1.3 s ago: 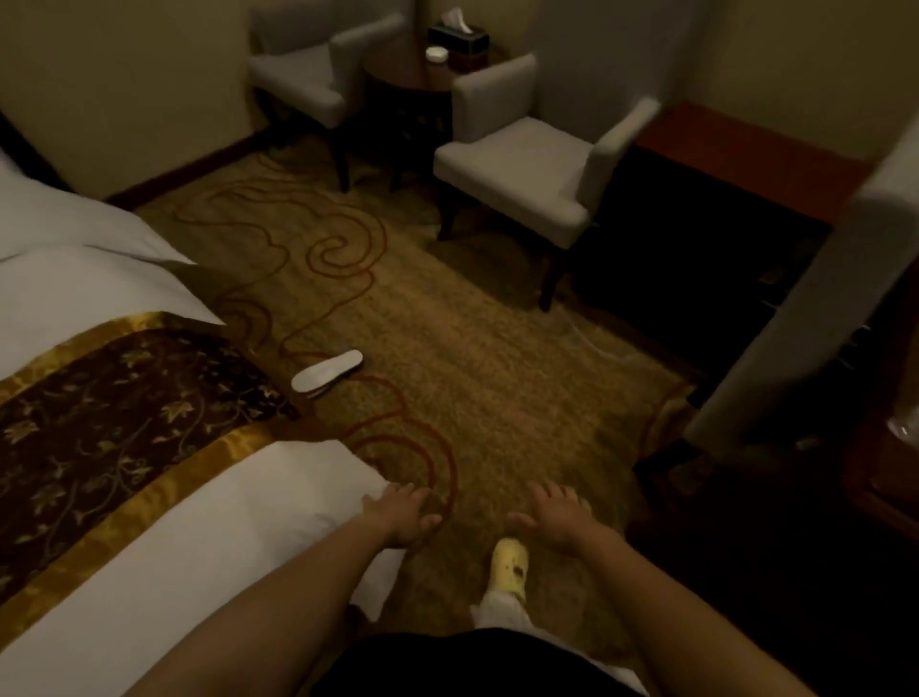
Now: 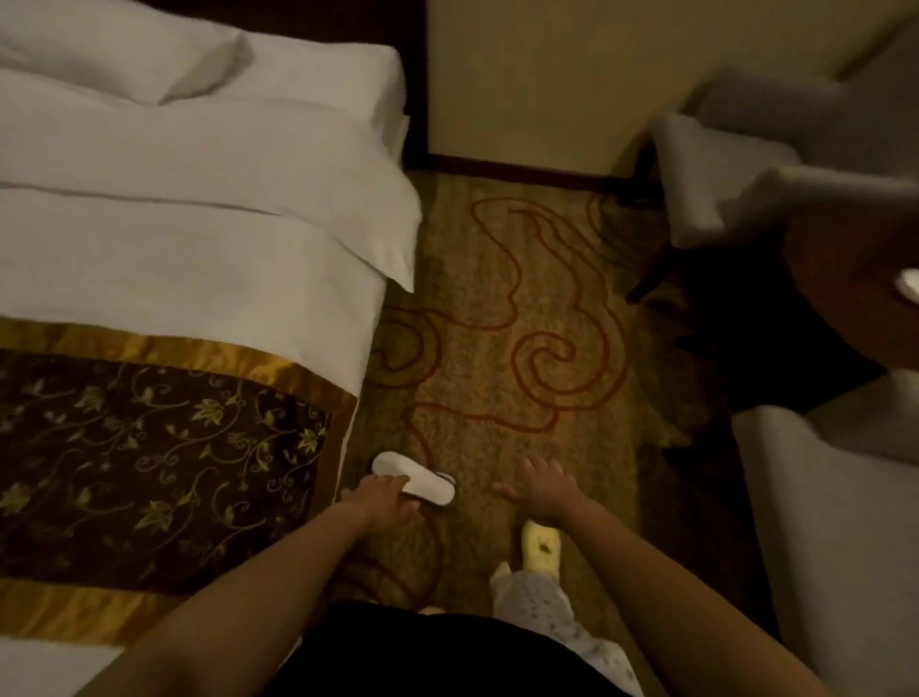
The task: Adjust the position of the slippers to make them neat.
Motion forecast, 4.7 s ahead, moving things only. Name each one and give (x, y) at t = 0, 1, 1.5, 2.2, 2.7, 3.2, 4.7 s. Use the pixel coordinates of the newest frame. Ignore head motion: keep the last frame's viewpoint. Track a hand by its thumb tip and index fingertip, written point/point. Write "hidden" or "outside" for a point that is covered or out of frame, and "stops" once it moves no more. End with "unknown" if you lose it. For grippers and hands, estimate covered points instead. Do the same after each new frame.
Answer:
white slipper with dark trim: (415, 479) (415, 479) (415, 479) (415, 479) (413, 474) (413, 458) (428, 429)
white slipper with dark trim: hidden hidden hidden hidden hidden (411, 482) (416, 462)
left hand: (419, 500)/(407, 474) (477, 468)/(447, 485) (518, 452)/(498, 469) (455, 450)/(436, 467) (421, 475)/(402, 492) (419, 458)/(403, 471) (398, 501)/(399, 491)
right hand: (494, 483)/(518, 456) (491, 397)/(475, 385) (514, 378)/(490, 372) (455, 423)/(444, 418) (418, 467)/(412, 465) (417, 456)/(409, 443) (408, 462)/(401, 462)

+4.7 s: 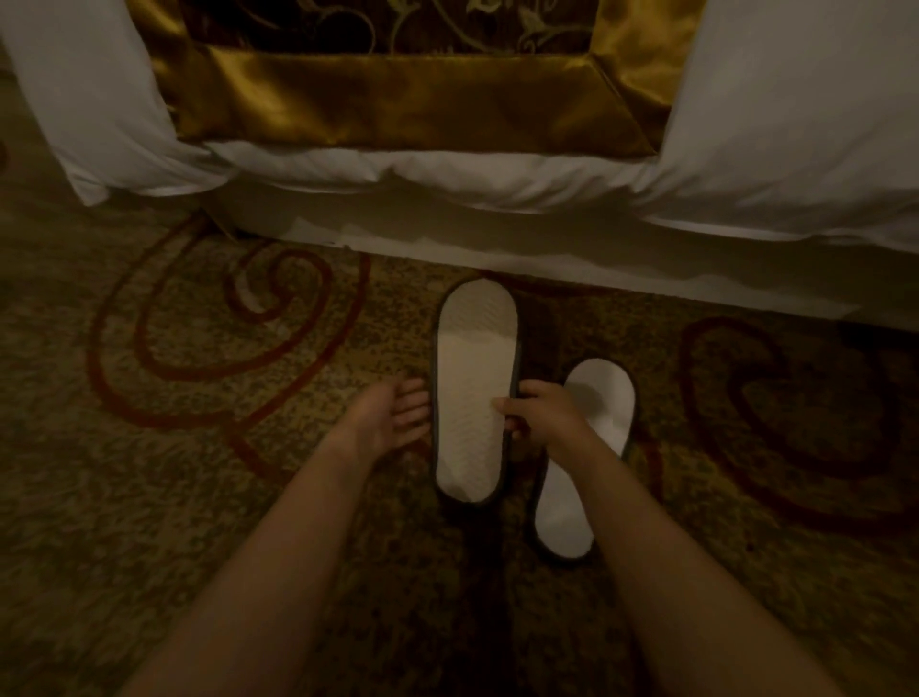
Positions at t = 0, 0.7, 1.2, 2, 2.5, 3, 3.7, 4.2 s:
white slipper with dark trim: (583, 460) (583, 460) (583, 460) (585, 449) (609, 450) (576, 443) (578, 422) (598, 429)
white slipper with dark trim: (475, 391) (446, 414) (457, 406) (489, 414) stops
left hand: (406, 377)/(431, 385) (424, 402)/(428, 377) (448, 395)/(429, 372) (559, 423)/(550, 391) (575, 411)/(542, 388) (518, 364)/(526, 341) (535, 438)/(532, 415) (571, 466)/(557, 445)
right hand: (493, 401)/(500, 394) (499, 375)/(499, 361) (483, 421)/(500, 410) (618, 435)/(644, 431) (618, 439)/(647, 435) (570, 412)/(570, 388) (588, 430)/(598, 432) (616, 442)/(637, 427)

